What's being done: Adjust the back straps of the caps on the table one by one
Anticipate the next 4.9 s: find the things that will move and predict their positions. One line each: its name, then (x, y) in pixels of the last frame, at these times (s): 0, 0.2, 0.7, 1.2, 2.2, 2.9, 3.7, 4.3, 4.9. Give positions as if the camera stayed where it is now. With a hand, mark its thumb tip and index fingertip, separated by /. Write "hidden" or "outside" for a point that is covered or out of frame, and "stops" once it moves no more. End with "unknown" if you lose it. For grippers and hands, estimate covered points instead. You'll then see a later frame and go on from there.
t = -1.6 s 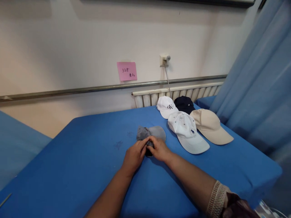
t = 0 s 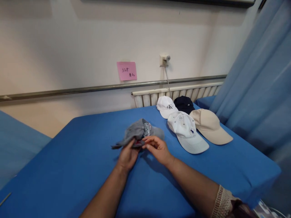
gray cap with white lettering: (141, 133) (133, 144) (138, 151) (109, 115) (90, 142) stops
light blue polo cap: (186, 131) (186, 131) (186, 131) (186, 131) (184, 128) (152, 137) (154, 136) stops
left hand: (141, 141)/(146, 139) (116, 136)/(124, 134) (119, 138)/(133, 136) (98, 134)/(97, 130) (111, 148)/(105, 142) (130, 141)/(132, 136) (136, 144)/(133, 135) (146, 149)/(143, 139) (145, 151)/(145, 139)
right hand: (145, 148)/(145, 146) (155, 134)/(156, 130) (150, 140)/(146, 137) (151, 138)/(148, 139) (187, 131)/(193, 124) (165, 126)/(163, 124) (144, 149)/(144, 147) (148, 150)/(147, 148) (145, 151)/(149, 156)

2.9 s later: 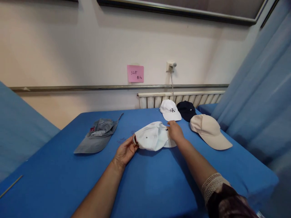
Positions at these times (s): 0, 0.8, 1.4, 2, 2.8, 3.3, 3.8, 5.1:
light blue polo cap: (155, 136) (157, 135) (159, 135) (158, 135) (160, 134) (161, 135) (159, 136) (156, 137)
left hand: (134, 138)/(136, 133) (139, 141)/(137, 132) (149, 146)/(147, 137) (147, 149)/(148, 137) (145, 147)/(147, 136) (148, 151)/(150, 138) (146, 144)/(144, 142) (134, 144)/(131, 138)
right hand: (168, 127)/(166, 125) (147, 147)/(147, 144) (151, 148)/(149, 146) (148, 148)/(151, 153) (149, 147)/(146, 138) (151, 144)/(150, 142) (146, 148)/(146, 145) (156, 137)/(158, 136)

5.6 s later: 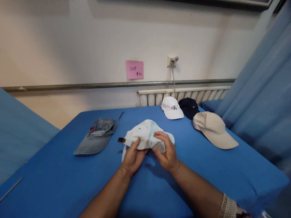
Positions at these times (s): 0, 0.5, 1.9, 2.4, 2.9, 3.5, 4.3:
light blue polo cap: (147, 136) (142, 164) hidden (96, 133) stops
white CK cap: (172, 108) (172, 108) (172, 108) (172, 107) (154, 114) (155, 136) (159, 135)
right hand: (154, 147)/(155, 137) (151, 143)/(145, 146) (156, 138)/(156, 138) (176, 114)/(175, 115) (170, 125)/(171, 125) (145, 158)/(138, 148) (150, 147)/(152, 150)

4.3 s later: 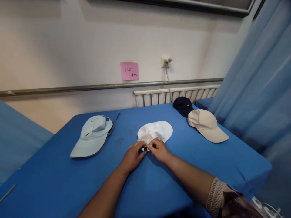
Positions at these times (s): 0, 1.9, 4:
white CK cap: (155, 133) (137, 131) (89, 135)
left hand: (144, 153)/(148, 147) (131, 138)/(138, 134) (112, 141)/(106, 135)
right hand: (147, 146)/(149, 149) (148, 153)/(147, 141) (201, 124)/(216, 119)

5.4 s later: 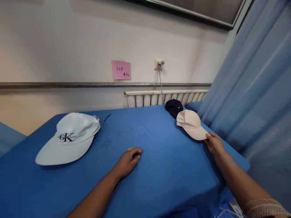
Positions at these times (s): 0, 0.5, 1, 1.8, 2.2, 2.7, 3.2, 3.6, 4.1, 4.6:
beige cap: (192, 124) (141, 141) (141, 136) (143, 135) stops
left hand: (140, 156)/(144, 154) (120, 141)/(131, 141) (125, 145)/(127, 139) (136, 154)/(136, 153) (135, 153)/(133, 155) (135, 155)/(138, 151) (131, 152)/(131, 147) (135, 151)/(136, 152) (138, 153)/(138, 148) (129, 146)/(131, 146)
right hand: (205, 133)/(207, 131) (163, 128)/(162, 127) (134, 154)/(129, 147) (139, 153)/(135, 148) (139, 152)/(136, 149) (142, 153)/(136, 148) (140, 151)/(135, 147) (141, 151)/(136, 144) (143, 148)/(137, 142) (142, 148)/(134, 144)

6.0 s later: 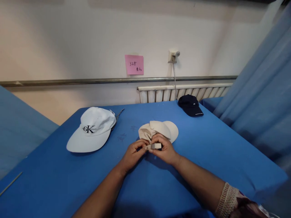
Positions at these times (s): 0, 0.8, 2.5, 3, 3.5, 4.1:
beige cap: (158, 131) hidden (90, 126) stops
navy cap: (190, 105) (190, 105) (190, 105) (191, 104) (168, 106) (152, 130)
right hand: (150, 149)/(152, 145) (147, 163)/(144, 146) (156, 137)/(157, 134) (195, 111)/(196, 110) (182, 122)/(184, 121) (159, 139)/(154, 134)

